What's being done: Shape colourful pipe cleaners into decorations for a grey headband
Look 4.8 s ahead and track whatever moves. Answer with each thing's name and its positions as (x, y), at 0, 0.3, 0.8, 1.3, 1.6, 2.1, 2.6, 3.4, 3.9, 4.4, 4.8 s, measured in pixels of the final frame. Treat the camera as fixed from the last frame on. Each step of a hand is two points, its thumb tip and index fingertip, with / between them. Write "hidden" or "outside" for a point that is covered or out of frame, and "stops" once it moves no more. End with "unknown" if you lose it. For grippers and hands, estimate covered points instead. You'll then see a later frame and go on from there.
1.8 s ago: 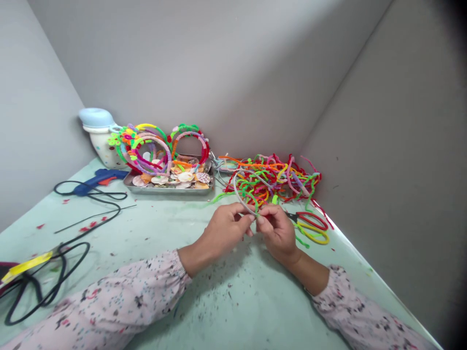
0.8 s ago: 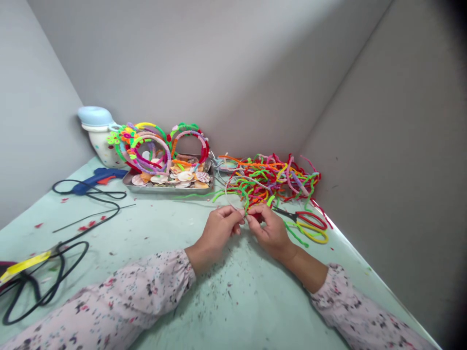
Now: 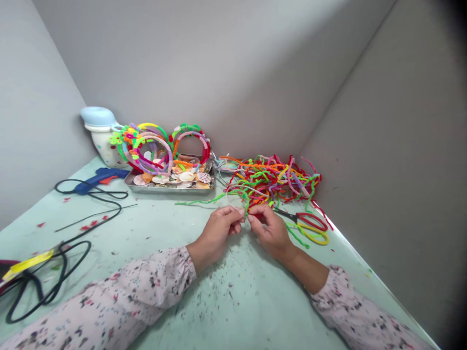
thin grey headband: (229, 197) (229, 197) (229, 201) (230, 203) (229, 203) (230, 204) (234, 201) (241, 210) (235, 203) (235, 196) (234, 196)
long green pipe cleaner: (214, 200) (214, 201) (215, 204) (214, 205) (215, 205) (215, 206) (218, 202) (279, 289) (212, 200) (207, 215) (212, 224)
left hand: (246, 210)/(242, 220) (247, 210)/(243, 218) (245, 208)/(245, 215) (248, 210)/(249, 212) (248, 210)/(249, 214) (248, 212)/(249, 210) (244, 208)/(244, 215) (258, 244)/(279, 230) (243, 217)/(249, 205) (246, 218)/(254, 216) (246, 218)/(256, 216)

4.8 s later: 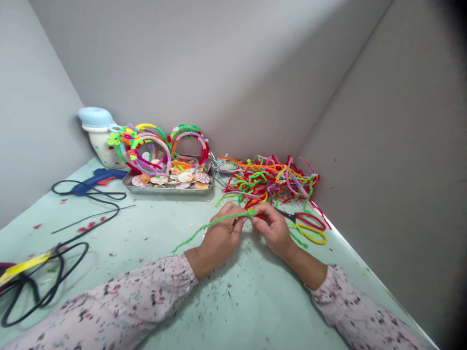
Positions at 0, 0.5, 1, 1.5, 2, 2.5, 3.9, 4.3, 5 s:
long green pipe cleaner: (211, 224) (216, 229) (218, 230) (220, 235) (207, 233) (211, 235) (202, 239) (201, 254) (198, 282)
left hand: (245, 218)/(255, 215) (244, 218)/(255, 219) (244, 218)/(256, 217) (247, 219)/(257, 216) (247, 219)/(257, 220) (245, 215)/(249, 215) (248, 219)/(245, 224) stops

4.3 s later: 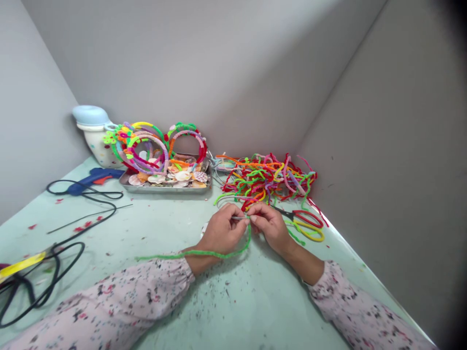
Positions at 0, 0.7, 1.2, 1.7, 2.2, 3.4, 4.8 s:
thin grey headband: (224, 200) (224, 201) (224, 201) (224, 201) (224, 201) (224, 201) (236, 199)
long green pipe cleaner: (198, 253) (195, 281) (196, 281) (196, 282) (196, 282) (183, 297) (250, 208)
left hand: (246, 220)/(244, 222) (246, 222)/(242, 222) (245, 223)/(244, 222) (244, 223)/(242, 222) (243, 221)/(242, 221) (244, 222)/(241, 222) (244, 224)/(256, 215)
right hand: (252, 217)/(250, 217) (251, 218)/(249, 218) (252, 218)/(249, 217) (249, 218)/(248, 218) (250, 217)/(249, 217) (250, 218)/(249, 218) (258, 208)/(258, 211)

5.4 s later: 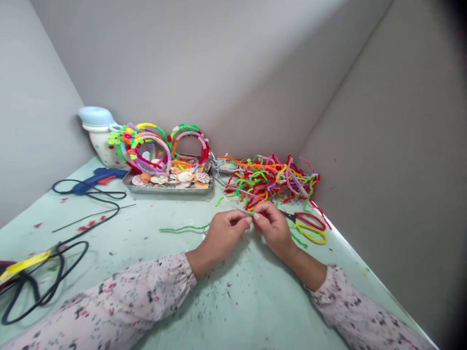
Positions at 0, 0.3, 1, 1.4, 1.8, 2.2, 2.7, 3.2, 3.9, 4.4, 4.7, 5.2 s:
long green pipe cleaner: (200, 228) (203, 225) (204, 222) (204, 223) (207, 214) (208, 214) (209, 214) (208, 214) (208, 214) (209, 214) (210, 213) (215, 207)
left hand: (251, 219)/(256, 227) (250, 218)/(250, 227) (247, 210)/(246, 227) (246, 209)/(246, 224) (245, 210)/(244, 223) (246, 211)/(245, 221) (247, 211)/(245, 220) (246, 211)/(244, 216) (246, 211)/(243, 217) (240, 207)/(239, 213) (244, 212)/(243, 207) (248, 217)/(245, 199)
right hand: (256, 214)/(256, 215) (253, 215)/(253, 215) (252, 217)/(252, 216) (252, 217)/(251, 216) (251, 217)/(251, 215) (251, 216)/(252, 216) (251, 216)/(253, 215) (251, 217)/(250, 214) (250, 216)/(247, 217) (253, 211)/(250, 213) (251, 211)/(248, 213) (247, 218)/(247, 221)

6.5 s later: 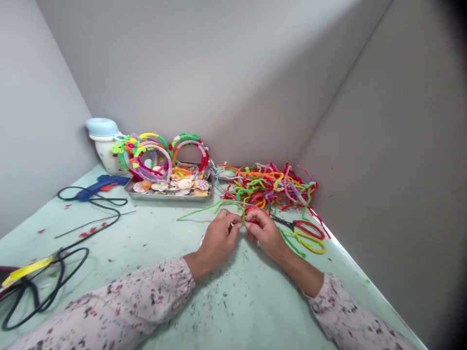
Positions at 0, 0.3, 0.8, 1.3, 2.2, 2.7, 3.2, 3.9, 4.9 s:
long green pipe cleaner: (213, 205) (213, 207) (213, 206) (212, 208) (215, 210) (216, 218) (217, 217) (214, 223) (213, 215)
left hand: (240, 225)/(246, 226) (239, 224)/(244, 224) (239, 224)/(243, 224) (240, 224)/(244, 225) (242, 223)/(249, 225) (240, 223)/(247, 224) (241, 223)/(249, 225) (249, 231)/(248, 222) (241, 221)/(238, 229)

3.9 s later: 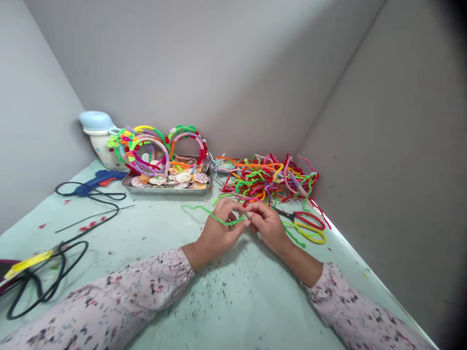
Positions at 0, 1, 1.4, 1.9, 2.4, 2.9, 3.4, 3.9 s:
long green pipe cleaner: (212, 215) (211, 207) (212, 205) (213, 205) (214, 203) (215, 199) (216, 190) (227, 187)
left hand: (247, 222)/(246, 214) (239, 213)/(237, 221) (240, 214)/(237, 218) (242, 212)/(239, 218) (242, 211)/(241, 218) (244, 211)/(243, 216) stops

